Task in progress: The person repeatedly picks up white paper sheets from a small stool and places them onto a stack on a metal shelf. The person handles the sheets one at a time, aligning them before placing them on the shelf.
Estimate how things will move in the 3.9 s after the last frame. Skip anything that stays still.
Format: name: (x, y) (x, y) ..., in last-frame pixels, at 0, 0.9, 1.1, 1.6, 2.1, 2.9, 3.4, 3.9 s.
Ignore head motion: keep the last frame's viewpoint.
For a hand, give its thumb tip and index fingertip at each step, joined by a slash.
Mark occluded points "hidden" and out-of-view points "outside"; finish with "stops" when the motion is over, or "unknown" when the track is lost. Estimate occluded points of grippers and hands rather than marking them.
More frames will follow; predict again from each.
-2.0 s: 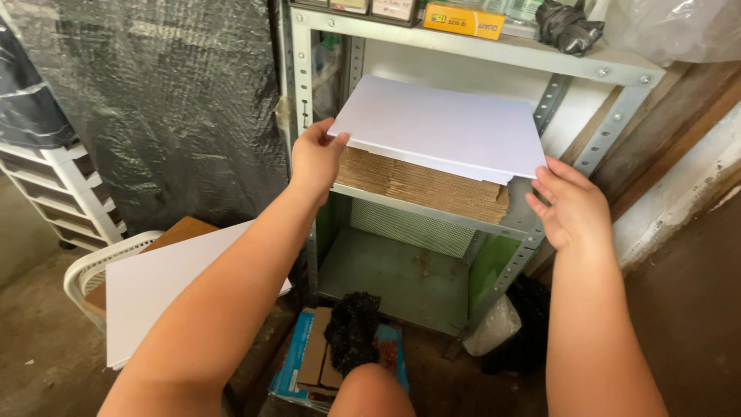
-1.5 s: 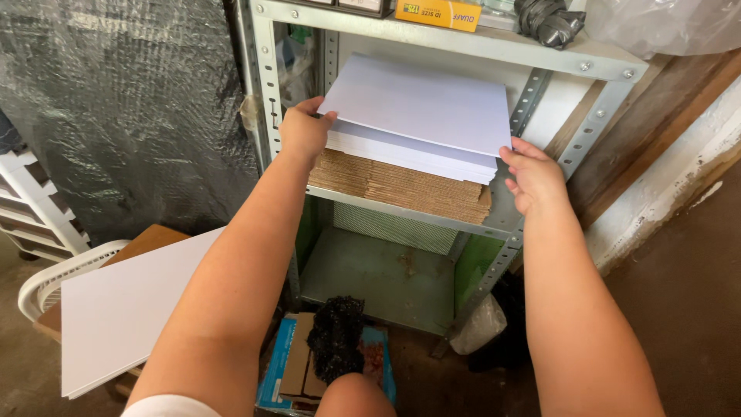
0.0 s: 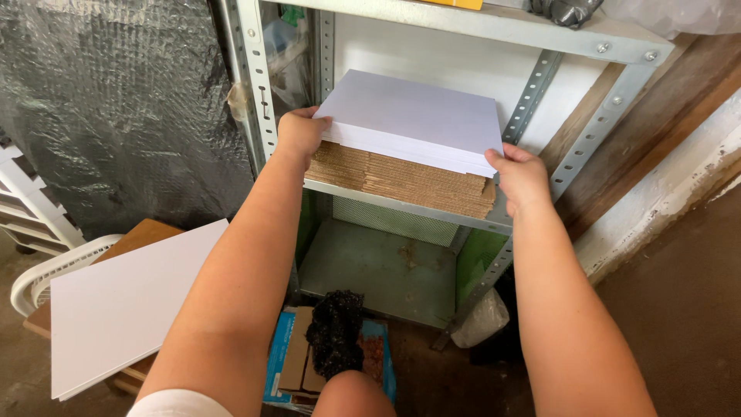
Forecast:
white paper sheet: (415, 111) (415, 109) (416, 109) (418, 108) (256, 162) stops
left hand: (332, 120)/(322, 112) (327, 131)/(334, 122) (329, 139)/(336, 121) (332, 150)/(331, 121) (342, 177)/(336, 145) (138, 377)/(143, 363) outside (72, 393)/(48, 383)
right hand: (486, 152)/(502, 148) (487, 154)/(484, 153) (485, 154)/(483, 153) (483, 165)/(480, 150) (469, 174)/(473, 157) (318, 255)/(312, 251) (273, 298)/(274, 285) (257, 311)/(266, 291)

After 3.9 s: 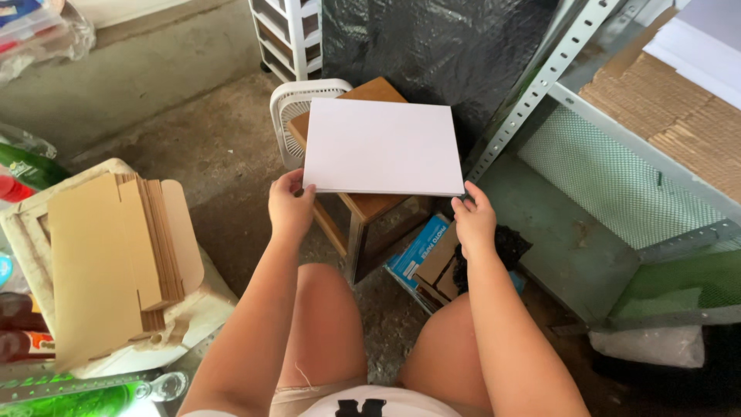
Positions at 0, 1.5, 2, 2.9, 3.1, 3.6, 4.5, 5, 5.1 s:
white paper sheet: (383, 145) (383, 145) (383, 148) (378, 168) (378, 169) (377, 169) (400, 179) (518, 177) (552, 178)
left hand: (312, 189)/(300, 174) (310, 188)/(300, 177) (311, 189)/(300, 178) (304, 202)/(291, 188) (305, 207)/(291, 190) (303, 206)/(289, 188) (325, 220)/(295, 195) (396, 219)/(367, 180) (420, 218)/(390, 176)
right hand: (456, 202)/(468, 188) (459, 197)/(468, 185) (461, 201)/(469, 191) (458, 214)/(463, 203) (456, 217)/(461, 204) (454, 219)/(460, 207) (481, 230)/(499, 212) (625, 278)/(655, 251) (664, 294)/(697, 267)

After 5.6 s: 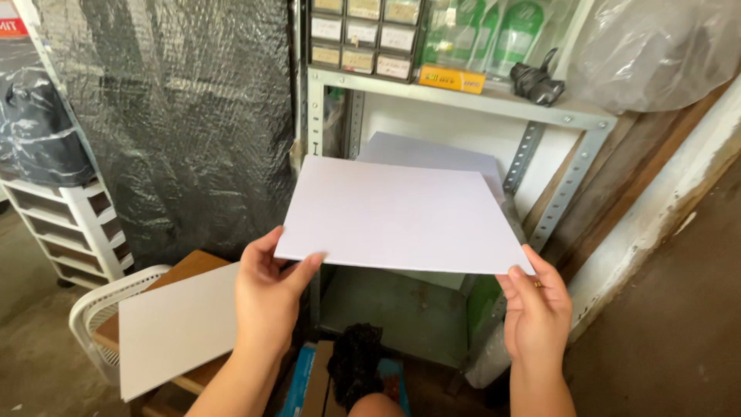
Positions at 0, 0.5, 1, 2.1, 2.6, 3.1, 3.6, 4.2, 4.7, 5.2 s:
white paper sheet: (399, 211) (456, 159) (458, 131) (444, 152) (441, 155) (440, 154) (441, 155) (444, 154) (308, 184) (308, 184)
left hand: (316, 256)/(282, 231) (366, 179)/(340, 162) (377, 152)/(356, 136) (377, 168)/(359, 157) (374, 172)/(357, 161) (371, 175)/(355, 166) (370, 173)/(361, 165) (370, 173)/(358, 163) (333, 243)/(328, 228) (165, 359)/(163, 350)
right hand: (515, 271)/(526, 249) (525, 210)/(540, 199) (509, 175)/(526, 167) (491, 194)/(509, 189) (487, 197)/(505, 193) (486, 198)/(502, 194) (487, 200)/(503, 195) (493, 198)/(507, 193) (475, 222)/(481, 214) (380, 270)/(380, 265)

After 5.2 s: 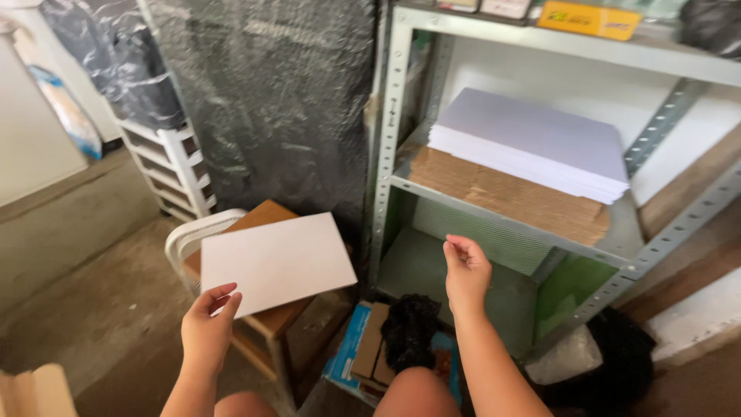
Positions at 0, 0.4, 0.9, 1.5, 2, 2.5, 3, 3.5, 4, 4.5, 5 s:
white paper sheet: (278, 263) (278, 263) (267, 267) (270, 264) (269, 265) (269, 265) (273, 265) (273, 264) (264, 275) stops
left hand: (236, 297)/(236, 288) (185, 341)/(180, 334) (213, 341)/(198, 326) (221, 340)/(203, 328) (213, 332)/(202, 327) (198, 320)/(201, 315) (212, 304)/(196, 294) (215, 309)/(200, 297) (201, 324)/(186, 307) (209, 327)/(189, 311) (203, 330)/(188, 317)
right hand: (448, 244)/(448, 238) (382, 270)/(381, 263) (317, 297)/(314, 280) (308, 300)/(306, 283) (307, 300)/(307, 283) (308, 300)/(307, 284) (281, 314)/(282, 311) (310, 285)/(312, 288) (342, 280)/(351, 273) (343, 285)/(350, 273) (340, 288)/(347, 274)

